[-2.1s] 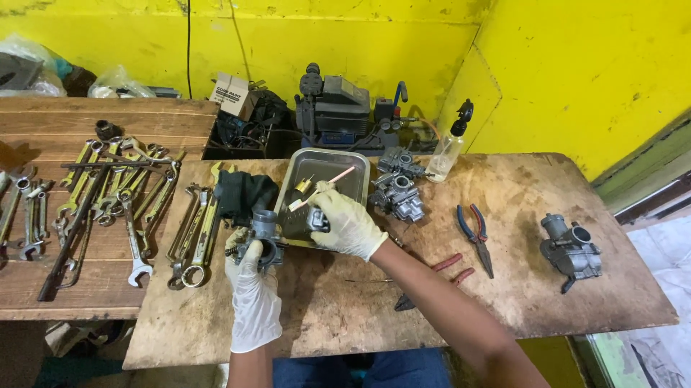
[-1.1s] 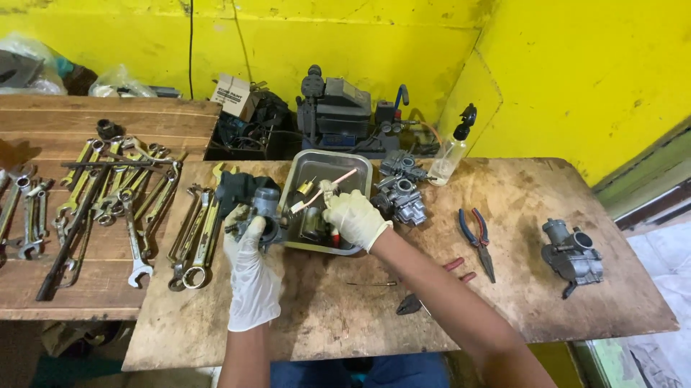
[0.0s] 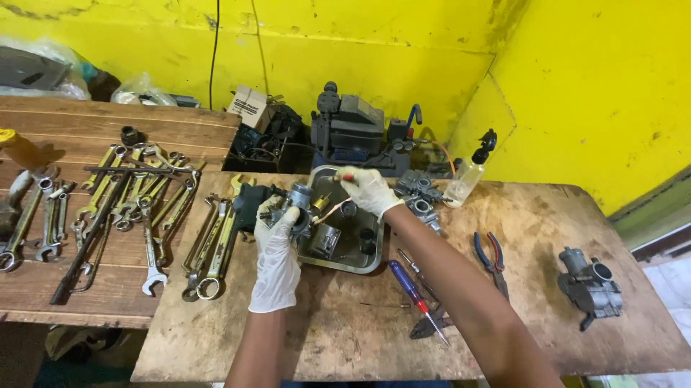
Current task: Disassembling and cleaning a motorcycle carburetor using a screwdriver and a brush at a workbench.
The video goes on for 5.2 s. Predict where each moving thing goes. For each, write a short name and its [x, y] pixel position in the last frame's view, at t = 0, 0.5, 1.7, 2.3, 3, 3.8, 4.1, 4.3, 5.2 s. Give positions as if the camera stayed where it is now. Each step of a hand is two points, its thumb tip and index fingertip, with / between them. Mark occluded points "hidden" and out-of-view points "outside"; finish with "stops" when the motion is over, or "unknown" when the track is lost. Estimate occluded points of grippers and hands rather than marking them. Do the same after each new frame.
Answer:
grey metal carburetor body: [294, 212] [312, 212] [307, 217] [312, 221] [311, 223] [336, 234] [337, 233] [335, 234] [324, 231]
wooden paintbrush with red tip: [342, 177] [368, 181] [375, 198] [367, 217] [364, 226] [366, 239] [364, 241] [368, 237] [403, 224]
left hand: [295, 208]/[278, 202] [310, 203]/[297, 196] [283, 201]/[297, 203] [301, 209]/[300, 208] [340, 226]/[306, 205] [367, 236]/[336, 219] [366, 238]/[334, 219] [363, 234]/[334, 218] [348, 242]/[314, 209]
right hand: [340, 184]/[337, 179] [371, 179]/[369, 173] [378, 201]/[380, 196] [362, 218]/[364, 214] [357, 222]/[356, 217] [359, 239]/[358, 240] [356, 244]/[356, 248] [358, 241]/[356, 241] [401, 219]/[400, 216]

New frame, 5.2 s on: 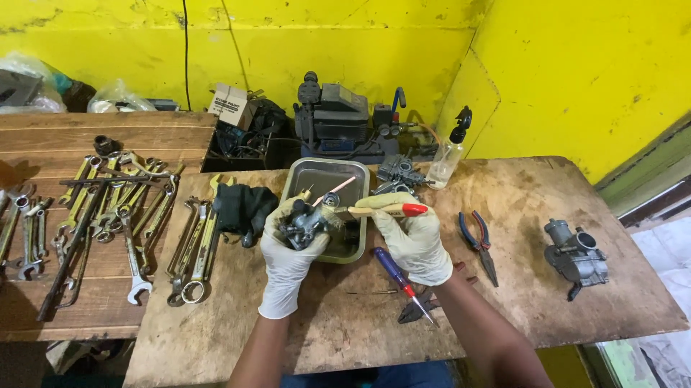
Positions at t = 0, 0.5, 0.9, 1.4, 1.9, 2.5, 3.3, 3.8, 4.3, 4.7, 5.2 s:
grey metal carburetor body: [303, 225] [296, 226] [297, 224] [303, 230] [292, 223] [272, 224] [281, 224] stops
wooden paintbrush with red tip: [374, 211] [370, 218] [361, 221] [362, 221] [374, 196] [343, 212] [330, 225] [327, 256] [331, 250] [327, 261] [343, 249]
left hand: [328, 234]/[291, 204] [318, 237]/[288, 208] [316, 236]/[287, 207] [325, 242]/[292, 206] [304, 226]/[278, 202] [240, 215]/[262, 202] [254, 211]/[274, 210] [268, 215]/[281, 206] [267, 215]/[281, 209] [274, 212]/[281, 207] [258, 212]/[277, 208]
right hand: [371, 207]/[370, 204] [367, 213]/[367, 210] [354, 222]/[348, 227] [355, 219]/[354, 224] [365, 199]/[364, 203] [340, 215]/[339, 217] [318, 222]/[318, 226] [311, 253]/[310, 251] [321, 252]/[317, 249] [314, 259]/[311, 256] [331, 250]/[331, 247]

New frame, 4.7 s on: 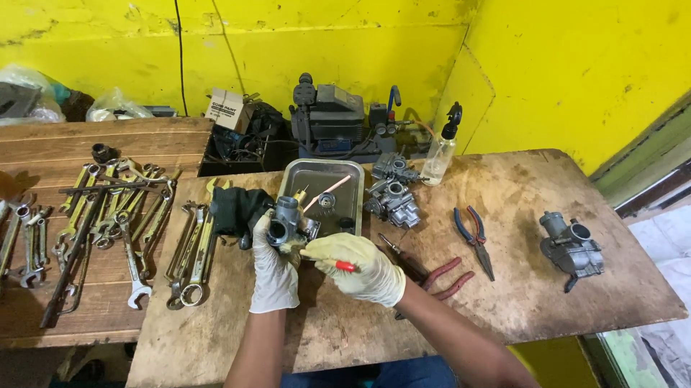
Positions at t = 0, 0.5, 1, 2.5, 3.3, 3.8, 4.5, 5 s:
grey metal carburetor body: [285, 224] [281, 224] [269, 225] [279, 227] [291, 228] [293, 229] [282, 229] [294, 240]
wooden paintbrush with red tip: [322, 260] [337, 248] [347, 216] [336, 207] [329, 215] [333, 225] [348, 213] [348, 201]
left hand: [271, 213]/[279, 209] [255, 214]/[275, 210] [242, 214]/[259, 207] [258, 212]/[274, 210] [272, 215]/[282, 207] [273, 216]/[284, 207] [260, 217]/[278, 211] [278, 229]/[289, 211]
right hand: [309, 258]/[306, 256] [326, 249]/[326, 247] [343, 219]/[343, 219] [344, 216]/[347, 214] [316, 218]/[317, 219] [325, 225]/[322, 230] [357, 219]/[358, 218] [355, 199]/[357, 196]

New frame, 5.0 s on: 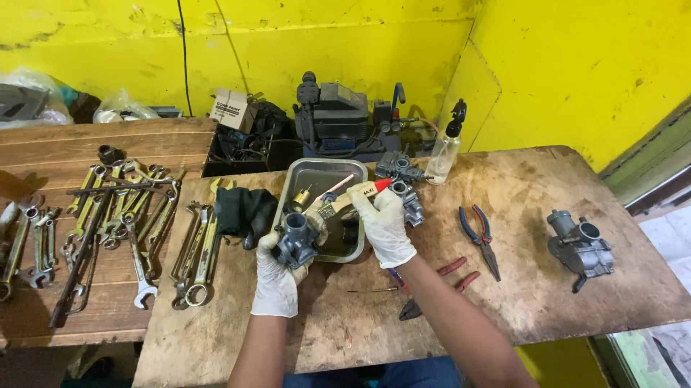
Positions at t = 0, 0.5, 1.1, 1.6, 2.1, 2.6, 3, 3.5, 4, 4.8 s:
grey metal carburetor body: [295, 240] [297, 245] [304, 251] [309, 240] [315, 235] [303, 233] [297, 231] [302, 233] [301, 232] [310, 235]
wooden paintbrush with red tip: [349, 199] [357, 215] [353, 212] [355, 195] [354, 200] [342, 182] [325, 202] [344, 209] [324, 250] [341, 225]
left hand: [278, 229]/[289, 211] [285, 236]/[290, 217] [301, 242]/[298, 209] [318, 250]/[303, 212] [333, 247]/[308, 208] [320, 245]/[292, 208] [315, 240]/[283, 206] [323, 238]/[294, 203] [339, 247]/[305, 211] [331, 239]/[307, 214]
right hand: [356, 197]/[358, 195] [362, 219]/[362, 218] [360, 216]/[380, 233] [365, 203]/[365, 207] [338, 199]/[343, 210] [333, 185]/[334, 186] [322, 196]/[321, 196] [337, 208]/[329, 215] [307, 253]/[304, 256] [336, 226]/[340, 231]

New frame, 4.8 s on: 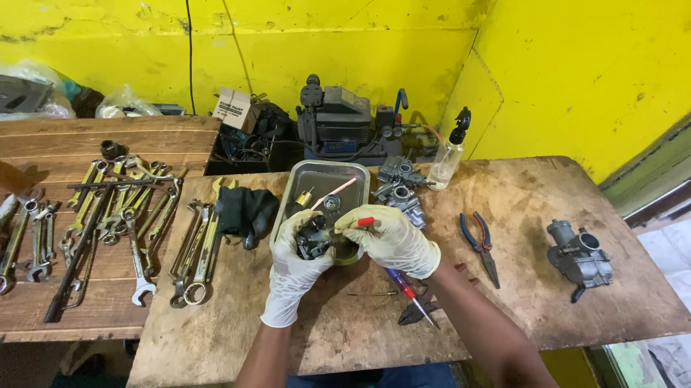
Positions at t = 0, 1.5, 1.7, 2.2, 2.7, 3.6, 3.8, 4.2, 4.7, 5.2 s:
grey metal carburetor body: [313, 237] [318, 234] [308, 229] [295, 228] [298, 231] [314, 227] [313, 226] [305, 225] [299, 224] [304, 228]
wooden paintbrush with red tip: [345, 227] [380, 210] [359, 208] [328, 208] [338, 209] [355, 207] [354, 207] [348, 206] [347, 217] [336, 216]
left hand: [334, 241]/[311, 216] [326, 243]/[295, 208] [319, 236]/[285, 206] [308, 229]/[269, 206] [319, 237]/[274, 208] [328, 249]/[281, 196] [333, 246]/[289, 194] [323, 237]/[279, 197] [323, 234]/[275, 200] [323, 225]/[283, 204]
right hand: [340, 228]/[344, 234] [380, 205]/[376, 204] [347, 212]/[345, 218] [316, 214]/[312, 209] [312, 224]/[311, 208] [323, 215]/[325, 199] [322, 216]/[324, 200] [324, 214]/[323, 196] [320, 224]/[318, 211] [319, 222]/[320, 223]

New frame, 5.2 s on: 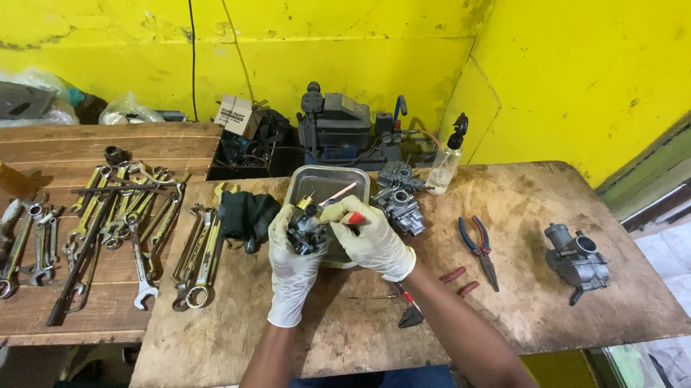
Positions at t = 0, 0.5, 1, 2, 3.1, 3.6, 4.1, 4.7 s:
grey metal carburetor body: [306, 232] [310, 235] [312, 238] [316, 236] [314, 237] [315, 236] [343, 237] [322, 237]
wooden paintbrush with red tip: [337, 220] [336, 231] [339, 239] [356, 238] [350, 257] [374, 221] [361, 181] [370, 230]
left hand: [325, 229]/[286, 208] [327, 228]/[295, 210] [335, 231]/[301, 210] [331, 230]/[301, 210] [329, 233]/[292, 212] [328, 228]/[302, 212] [343, 241]/[335, 223] [332, 230]/[305, 213]
right hand: [321, 226]/[322, 227] [319, 229]/[319, 231] [322, 239]/[320, 238] [338, 245]/[338, 248] [332, 253]/[331, 250] [362, 222]/[359, 222] [352, 191]/[351, 192] [353, 229]/[354, 237]

